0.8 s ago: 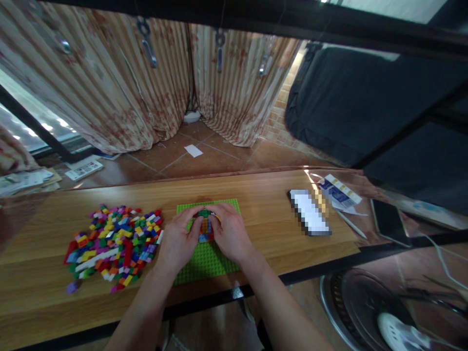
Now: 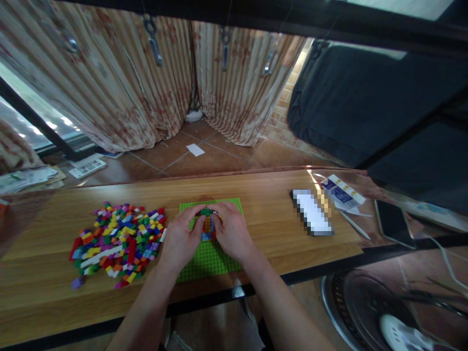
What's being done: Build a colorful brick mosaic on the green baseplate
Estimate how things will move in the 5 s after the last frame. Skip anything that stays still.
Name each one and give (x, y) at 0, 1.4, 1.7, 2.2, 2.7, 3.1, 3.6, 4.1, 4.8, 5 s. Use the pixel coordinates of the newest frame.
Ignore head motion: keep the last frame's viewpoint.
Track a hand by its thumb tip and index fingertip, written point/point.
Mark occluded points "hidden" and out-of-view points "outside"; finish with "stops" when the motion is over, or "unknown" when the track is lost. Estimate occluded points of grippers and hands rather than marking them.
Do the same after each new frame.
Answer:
left hand: (204, 216)/(207, 208) (200, 217)/(201, 207) (198, 223)/(199, 209) (198, 227)/(200, 207) (198, 227)/(200, 207) (199, 226)/(203, 208) (200, 227)/(204, 208) (194, 217)/(200, 205) (202, 210)/(204, 201) (202, 211)/(204, 203)
right hand: (214, 215)/(204, 210) (217, 212)/(206, 206) (220, 210)/(211, 204) (216, 210)/(209, 206) (212, 213)/(205, 211) (213, 213)/(206, 212) (213, 213)/(205, 213) (214, 208)/(210, 202) (210, 207)/(205, 209) (209, 207)/(204, 210)

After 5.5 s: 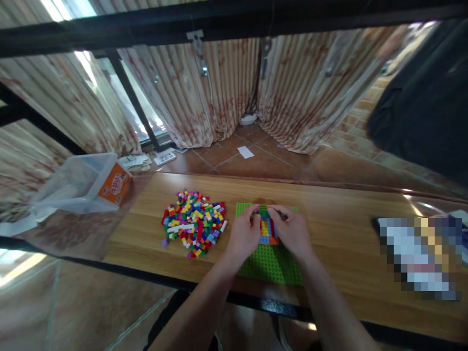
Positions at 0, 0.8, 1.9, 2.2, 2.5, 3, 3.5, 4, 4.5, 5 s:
long white brick: (224, 225) (224, 225) (262, 208) (275, 205) (230, 227) (221, 232) (221, 232) (226, 223) (285, 207) (280, 213)
long white brick: (187, 226) (187, 226) (187, 226) (187, 226) (187, 226) (187, 226) (189, 228) (184, 214) (232, 223) (245, 221)
left hand: (257, 216)/(261, 207) (192, 198)/(192, 191) (214, 203)/(214, 197) (206, 198)/(206, 192) (189, 196)/(190, 191) (169, 204)/(173, 198) (186, 232)/(191, 228) (183, 217)/(185, 221) (229, 224)/(235, 227) (242, 222)/(247, 225)
right hand: (270, 208)/(264, 210) (229, 232)/(225, 227) (262, 210)/(262, 208) (276, 208)/(276, 207) (234, 229)/(230, 228) (222, 232)/(221, 231) (223, 233)/(221, 231) (229, 227)/(225, 223) (288, 211)/(286, 208) (287, 216)/(279, 211)

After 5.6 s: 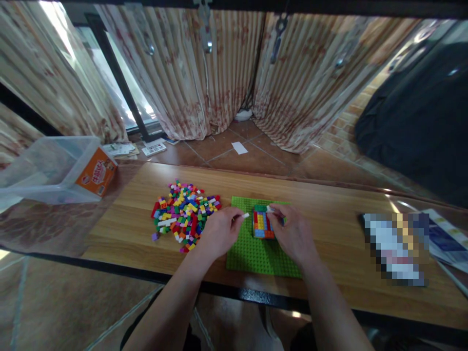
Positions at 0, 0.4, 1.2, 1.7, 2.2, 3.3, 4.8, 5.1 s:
long white brick: (245, 215) (244, 216) (244, 217) (245, 216) (254, 214) (279, 209) (270, 212) (270, 213)
left hand: (244, 218)/(246, 220) (242, 218)/(245, 221) (242, 220)/(245, 221) (244, 218)/(247, 220) (248, 215)/(257, 215) (252, 209)/(252, 207) (255, 223)/(256, 208) (239, 210)/(242, 201)
right hand: (271, 213)/(268, 208) (270, 215)/(270, 207) (267, 215)/(266, 209) (264, 217)/(263, 210) (272, 213)/(269, 206) (278, 214)/(277, 205) (268, 219)/(267, 208) (276, 208)/(278, 199)

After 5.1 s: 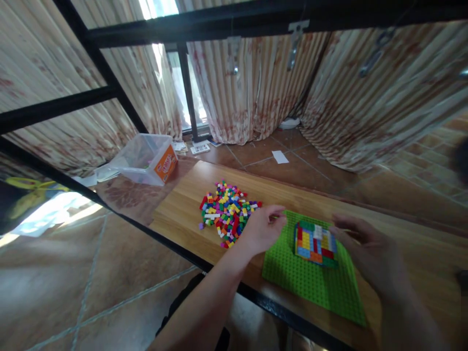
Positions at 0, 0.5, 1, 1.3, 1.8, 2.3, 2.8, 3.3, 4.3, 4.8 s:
light purple brick: (241, 229) (241, 229) (241, 229) (247, 230) (256, 228) (302, 223) (321, 228) (315, 230) (312, 230) (311, 230)
left hand: (285, 220)/(289, 211) (233, 186)/(232, 182) (230, 188)/(230, 184) (232, 188)/(231, 184) (243, 189)/(238, 187) (250, 192)/(246, 189) (282, 219)/(285, 216) (302, 242)/(307, 232) (304, 245)/(306, 232) (290, 226)/(293, 217)
right hand: (330, 229)/(332, 219) (256, 240)/(250, 236) (252, 236)/(249, 229) (254, 234)/(250, 231) (253, 233)/(249, 232) (296, 227)/(289, 224) (320, 232)/(311, 228) (326, 231)/(320, 223) (315, 226)/(313, 219) (343, 225)/(335, 218)

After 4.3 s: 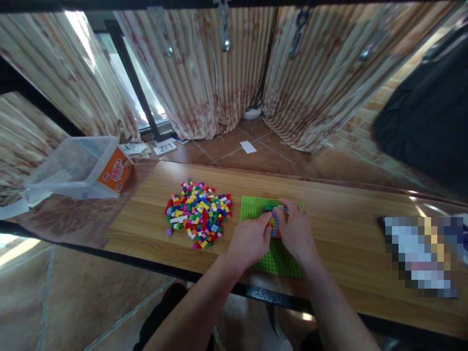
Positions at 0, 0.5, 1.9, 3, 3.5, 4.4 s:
light purple brick: hidden hidden (224, 232) (287, 207) stops
left hand: (270, 228)/(272, 216) (255, 214)/(258, 204) (191, 186)/(194, 182) (216, 191)/(217, 186) stops
right hand: (277, 208)/(276, 202) (298, 203)/(292, 197) (223, 233)/(220, 231) (291, 211)/(281, 200) (295, 204)/(288, 195) (284, 203)/(277, 210)

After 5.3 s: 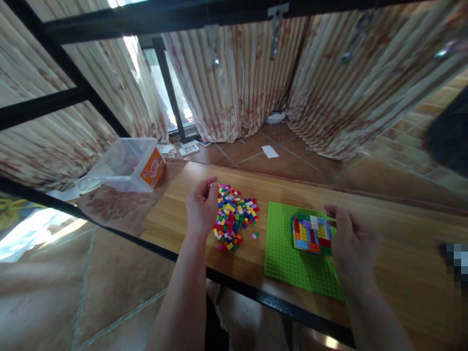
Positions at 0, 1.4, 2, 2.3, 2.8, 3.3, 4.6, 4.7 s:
left hand: (217, 184)/(219, 179) (225, 189)/(223, 183) (272, 212)/(274, 206) (280, 217)/(283, 211) (290, 231)/(294, 222) (289, 243)/(291, 236) (315, 250)/(294, 237) (315, 251)/(294, 237)
right hand: (341, 209)/(325, 208) (331, 207)/(316, 215) (340, 208)/(323, 215) (353, 209)/(336, 209) (345, 213)/(335, 209) (332, 218)/(329, 213) (325, 219)/(317, 214) (324, 219)/(317, 214)

